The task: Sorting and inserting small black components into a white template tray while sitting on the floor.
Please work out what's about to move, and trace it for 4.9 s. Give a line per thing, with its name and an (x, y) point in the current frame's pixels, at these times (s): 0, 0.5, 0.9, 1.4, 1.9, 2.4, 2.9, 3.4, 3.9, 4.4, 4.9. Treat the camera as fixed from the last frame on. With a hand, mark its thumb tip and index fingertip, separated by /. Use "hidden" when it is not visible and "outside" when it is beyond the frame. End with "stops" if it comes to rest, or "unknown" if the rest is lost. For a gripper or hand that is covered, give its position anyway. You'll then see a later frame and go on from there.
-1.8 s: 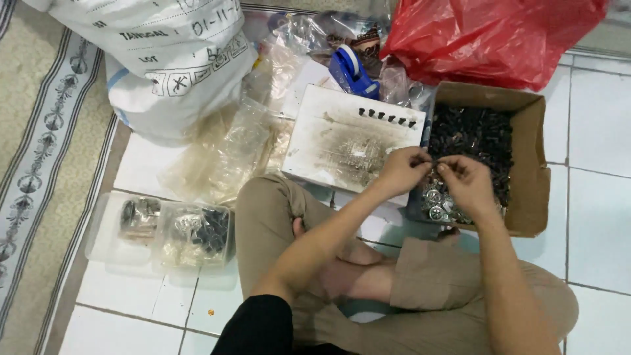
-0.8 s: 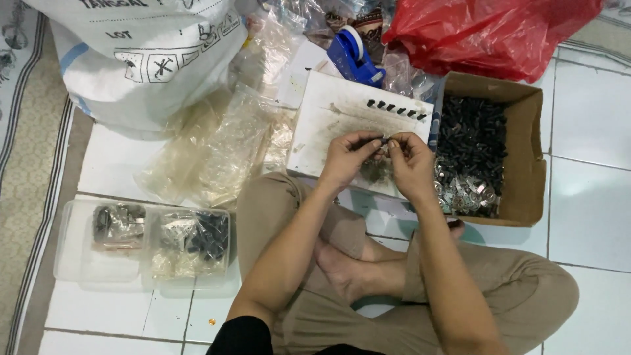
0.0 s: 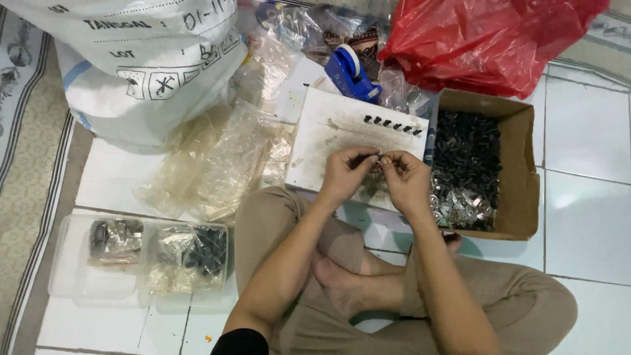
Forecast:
small black clip: (381, 156) (358, 133) (354, 115) (355, 115) (358, 126) stops
left hand: (373, 158)/(377, 151) (353, 138)/(357, 130) (346, 135)/(342, 117) (358, 143)/(347, 121) (357, 145)/(349, 124) (384, 150)/(378, 158) (448, 204)/(442, 205) (445, 186)/(439, 185) (444, 188)/(445, 188) (442, 170)/(441, 167) (428, 176)/(430, 173)
right hand: (384, 163)/(383, 159) (363, 140)/(365, 133) (361, 118)/(361, 112) (357, 122)/(360, 112) (361, 125)/(362, 112) (494, 171)/(498, 164) (489, 185)/(489, 183) (481, 198)/(477, 187) (486, 193)/(481, 184) (483, 190)/(482, 182) (448, 194)/(444, 189)

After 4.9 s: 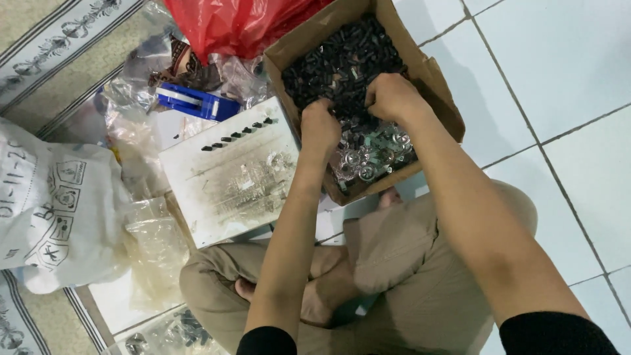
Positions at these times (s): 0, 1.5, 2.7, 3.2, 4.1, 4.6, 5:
small black clip: hidden hidden hidden (360, 96) (286, 200) stops
left hand: (329, 115)/(332, 107) (336, 112)/(339, 100) (327, 121)/(329, 110) (331, 123)/(335, 109) (286, 205)/(281, 194) stops
right hand: (371, 108)/(368, 103) (371, 100)/(369, 96) (365, 109)/(363, 109) (360, 97)/(359, 97) (291, 200)/(288, 199) (292, 198)/(289, 197) (295, 201)/(292, 203)

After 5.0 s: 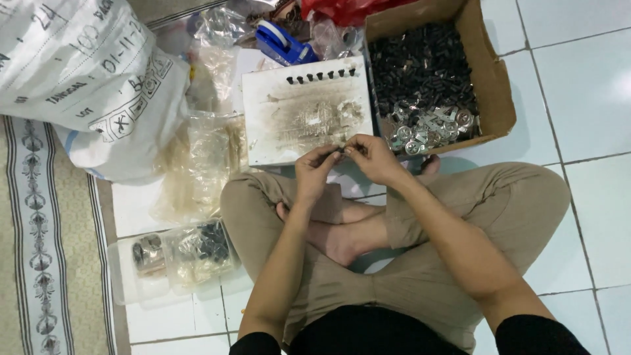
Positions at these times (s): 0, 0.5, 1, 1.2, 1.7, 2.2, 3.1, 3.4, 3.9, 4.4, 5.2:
small black clip: (341, 150) (340, 153) (343, 147) (339, 139) (291, 93) (285, 86) (281, 98) stops
left hand: (338, 154)/(336, 147) (338, 159)/(336, 151) (335, 152)/(334, 143) (329, 145)/(328, 137) (275, 119)/(269, 106) (268, 106)/(263, 90) (282, 104)/(280, 108) (368, 108)/(363, 120) (417, 110)/(420, 115) (425, 99)/(422, 93) (433, 100)/(431, 98)
right hand: (349, 152)/(345, 154) (347, 154)/(343, 154) (343, 150)/(341, 149) (338, 145)/(337, 139) (286, 97)/(283, 91) (280, 88)/(278, 82) (333, 81)/(331, 60) (464, 106)/(472, 98) (448, 115)/(450, 109) (444, 104)/(445, 101) (450, 91)/(446, 96)

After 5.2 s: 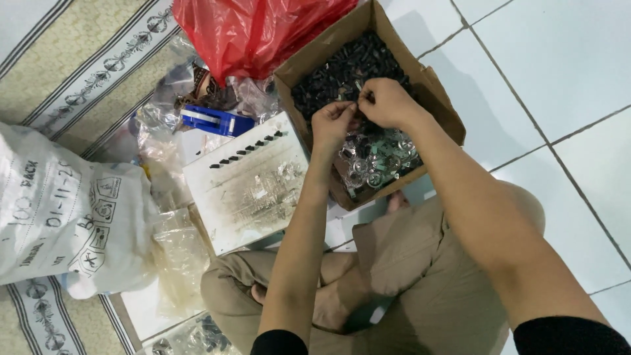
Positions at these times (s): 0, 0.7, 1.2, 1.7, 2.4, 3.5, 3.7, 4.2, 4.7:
small black clip: (361, 100) (364, 93) (273, 187) (264, 189) (270, 189) (159, 186) (172, 177) (185, 171) (186, 171)
left hand: (353, 107)/(352, 104) (301, 168)/(301, 157) (253, 200)/(255, 191) (249, 205)/(249, 196) (253, 206)/(250, 197) (167, 215)/(150, 201) (189, 204)/(173, 189) (197, 200)/(180, 182) (173, 197)/(180, 207)
right hand: (361, 97)/(362, 101) (361, 102)/(365, 97) (270, 199)/(267, 197) (263, 197)/(260, 198) (269, 196)/(267, 197) (149, 197)/(144, 195) (164, 187)/(157, 186) (179, 180)/(170, 177) (200, 162)/(185, 151)

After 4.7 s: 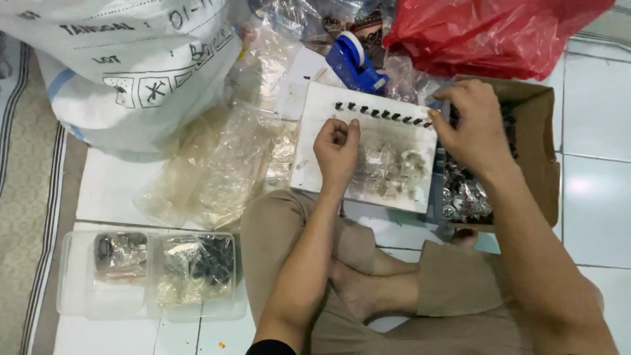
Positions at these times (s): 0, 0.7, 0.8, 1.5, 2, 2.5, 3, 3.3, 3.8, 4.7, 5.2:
left hand: (354, 123)/(352, 135) (419, 183)/(423, 162) (421, 182)/(423, 160) (419, 169)/(410, 143) (414, 170)/(410, 143) (403, 169)/(391, 139) (385, 156)/(367, 129) (445, 166)/(453, 145) (463, 155)/(465, 151) (451, 169)/(451, 165) (482, 179)/(488, 172)
right hand: (430, 115)/(435, 98) (454, 203)/(454, 191) (454, 206)/(453, 194) (461, 209)/(459, 195) (457, 202)/(456, 191) (462, 206)/(461, 193) (460, 203)/(459, 190) (497, 174)/(497, 163) (506, 175)/(502, 171) (514, 179)/(508, 177) (514, 180)/(507, 176)

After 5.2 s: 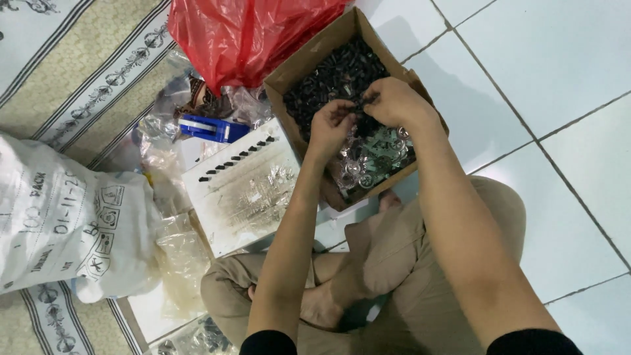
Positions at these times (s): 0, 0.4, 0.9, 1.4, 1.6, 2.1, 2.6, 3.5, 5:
small black clip: hidden hidden hidden hidden hidden hidden hidden (350, 101) (277, 192)
left hand: (353, 118)/(354, 106) (349, 104)/(346, 97) (339, 105)/(341, 100) (329, 109)/(328, 104) (328, 108)/(327, 102) (330, 105)/(327, 100) (333, 106)/(330, 103) (331, 109)/(330, 100) (277, 202)/(273, 193)
right hand: (364, 106)/(369, 98) (359, 99)/(362, 99) (355, 102)/(357, 103) (360, 117)/(360, 119) (357, 116)/(355, 116) (367, 112)/(366, 113) (366, 109)/(365, 111) (358, 102)/(352, 105) (283, 196)/(283, 193)

